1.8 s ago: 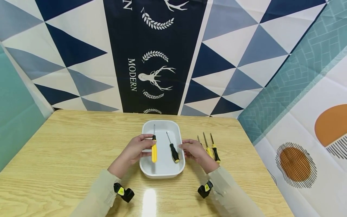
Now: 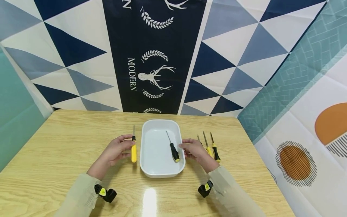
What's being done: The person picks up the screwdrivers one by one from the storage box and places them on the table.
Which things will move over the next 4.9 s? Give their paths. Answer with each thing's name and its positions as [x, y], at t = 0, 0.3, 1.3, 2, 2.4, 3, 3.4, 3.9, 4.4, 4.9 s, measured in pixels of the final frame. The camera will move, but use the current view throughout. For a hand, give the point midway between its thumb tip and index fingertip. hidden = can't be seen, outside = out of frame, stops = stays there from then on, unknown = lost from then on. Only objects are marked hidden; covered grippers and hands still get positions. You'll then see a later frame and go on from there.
yellow-handled screwdriver: [134, 147] [133, 147] [125, 149] [120, 149] [116, 149] [112, 150] [111, 150] [109, 151] [106, 153] [107, 153]
left hand: [139, 140] [137, 139] [130, 141] [125, 142] [122, 142] [119, 143] [118, 143] [117, 144] [116, 146] [116, 147]

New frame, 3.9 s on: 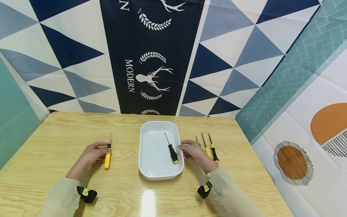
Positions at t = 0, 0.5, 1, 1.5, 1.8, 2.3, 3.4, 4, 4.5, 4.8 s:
left hand: [115, 146] [114, 148] [114, 150] [113, 150] [112, 149] [110, 145] [125, 138] [136, 137] [144, 137] [150, 138]

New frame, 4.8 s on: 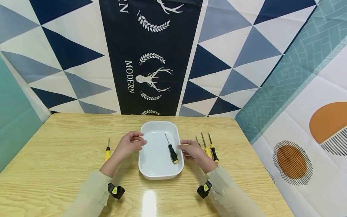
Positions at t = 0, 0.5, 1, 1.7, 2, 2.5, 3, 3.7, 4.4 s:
left hand: [150, 138] [159, 139] [166, 142] [171, 146] [173, 147] [175, 148] [176, 150] stops

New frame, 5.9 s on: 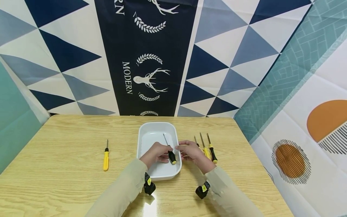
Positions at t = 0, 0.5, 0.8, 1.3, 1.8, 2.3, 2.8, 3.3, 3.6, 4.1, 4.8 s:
black-handled screwdriver: [170, 151] [171, 151] [171, 151] [171, 151] [171, 150] [170, 149] [167, 146] [166, 144] [166, 143] [164, 143] [156, 143]
left hand: [175, 150] [175, 151] [175, 151] [175, 151] [176, 152] [176, 152] [174, 148] [173, 145] [172, 145] [171, 144] [163, 145]

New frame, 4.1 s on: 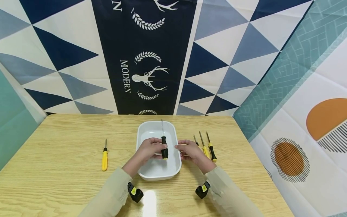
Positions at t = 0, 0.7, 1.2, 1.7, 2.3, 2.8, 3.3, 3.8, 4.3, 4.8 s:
black-handled screwdriver: [164, 142] [156, 143] [148, 140] [142, 139] [137, 140] [135, 141] [131, 141] [127, 143] [125, 145] [124, 146]
left hand: [171, 144] [162, 144] [154, 142] [148, 140] [143, 141] [141, 142] [136, 142] [133, 144] [131, 146] [130, 147]

